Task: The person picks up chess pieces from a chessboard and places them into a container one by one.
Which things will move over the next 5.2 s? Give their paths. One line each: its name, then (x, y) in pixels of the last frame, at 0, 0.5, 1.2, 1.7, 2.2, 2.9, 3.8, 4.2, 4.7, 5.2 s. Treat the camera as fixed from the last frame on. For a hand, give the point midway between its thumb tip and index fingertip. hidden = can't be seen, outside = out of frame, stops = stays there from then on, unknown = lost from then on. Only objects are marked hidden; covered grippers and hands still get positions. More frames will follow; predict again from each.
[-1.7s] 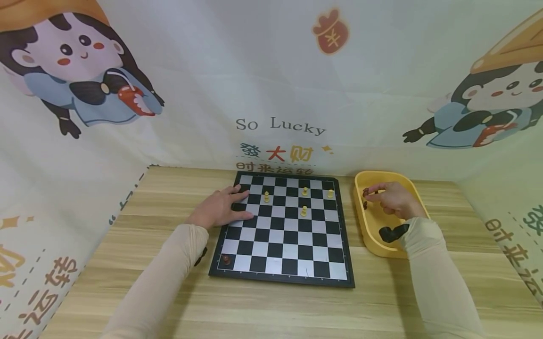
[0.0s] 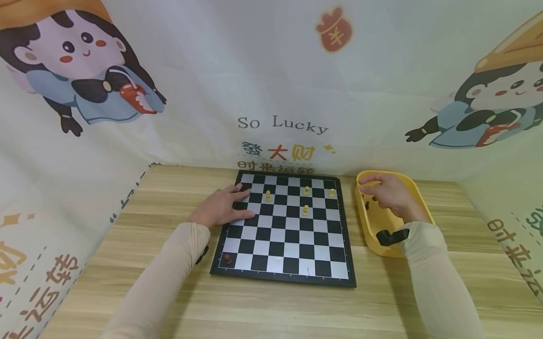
right hand: (346, 185) (326, 188) (302, 199) (279, 211) (255, 227) (230, 248) (227, 256) stops

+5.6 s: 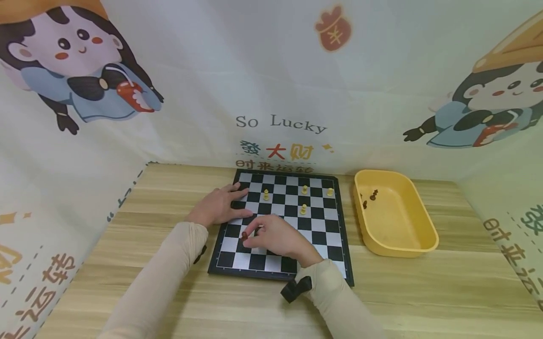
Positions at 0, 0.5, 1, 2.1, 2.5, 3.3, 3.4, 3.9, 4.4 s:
dark brown chess pawn: (244, 237) (269, 217) (275, 210) (323, 193) (342, 182) (367, 179) (367, 180) (367, 187) (366, 192)
right hand: (240, 236) (262, 216) (267, 210) (313, 193) (331, 184) (353, 181) (353, 183) (353, 189) (352, 194)

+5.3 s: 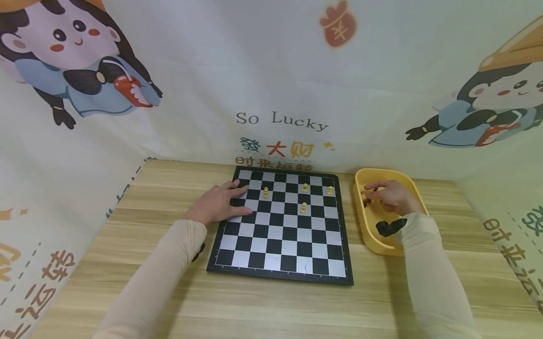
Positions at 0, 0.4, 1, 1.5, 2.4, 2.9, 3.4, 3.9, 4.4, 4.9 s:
cream chess pawn: (304, 206) (304, 206) (304, 206) (304, 206) (304, 206) (304, 205) (304, 205) (305, 203) (315, 197) (334, 189)
right hand: (352, 190) (350, 180) (327, 182) (307, 190) (294, 205) (293, 206) (293, 207) (294, 205) (304, 199) (321, 191)

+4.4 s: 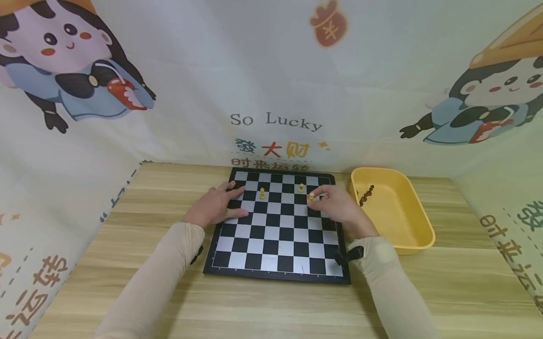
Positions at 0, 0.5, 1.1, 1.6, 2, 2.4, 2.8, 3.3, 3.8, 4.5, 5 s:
cream chess pawn: (311, 197) (330, 188) (351, 180) (371, 179) (369, 188) (372, 196) (370, 199) (370, 205) (365, 211) stops
right hand: (300, 199) (317, 191) (336, 186) (354, 184) (354, 192) (353, 199) (351, 202) (351, 209) (352, 209) (352, 188) (332, 178)

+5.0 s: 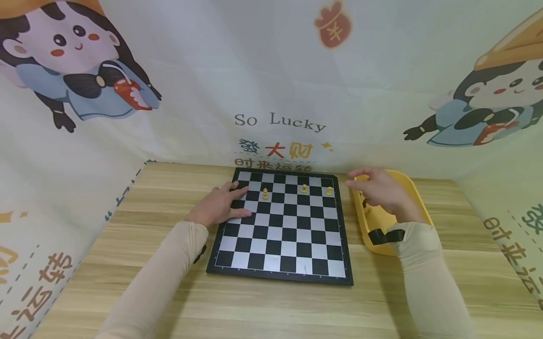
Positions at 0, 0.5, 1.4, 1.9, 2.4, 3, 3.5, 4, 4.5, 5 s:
right hand: (335, 179) (319, 173) (319, 181) (320, 187) (320, 190) (321, 189) (318, 189) (317, 187) (313, 186) (321, 185)

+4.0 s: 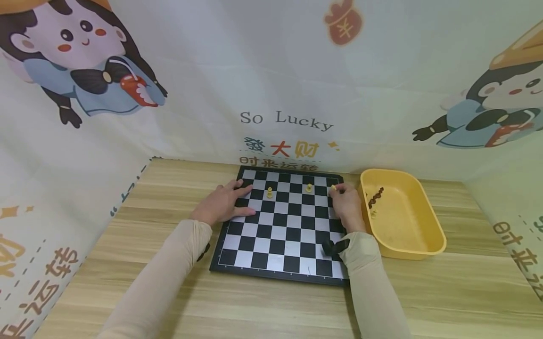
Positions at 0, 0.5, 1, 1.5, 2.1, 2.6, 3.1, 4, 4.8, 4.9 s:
cream chess pawn: (333, 188) (330, 185) (340, 183) (362, 186) (376, 189) (385, 191) (386, 195) (381, 206) (377, 211) (377, 211)
right hand: (322, 187) (318, 186) (326, 185) (347, 187) (361, 189) (368, 192) (368, 196) (367, 205) (368, 194) (366, 189)

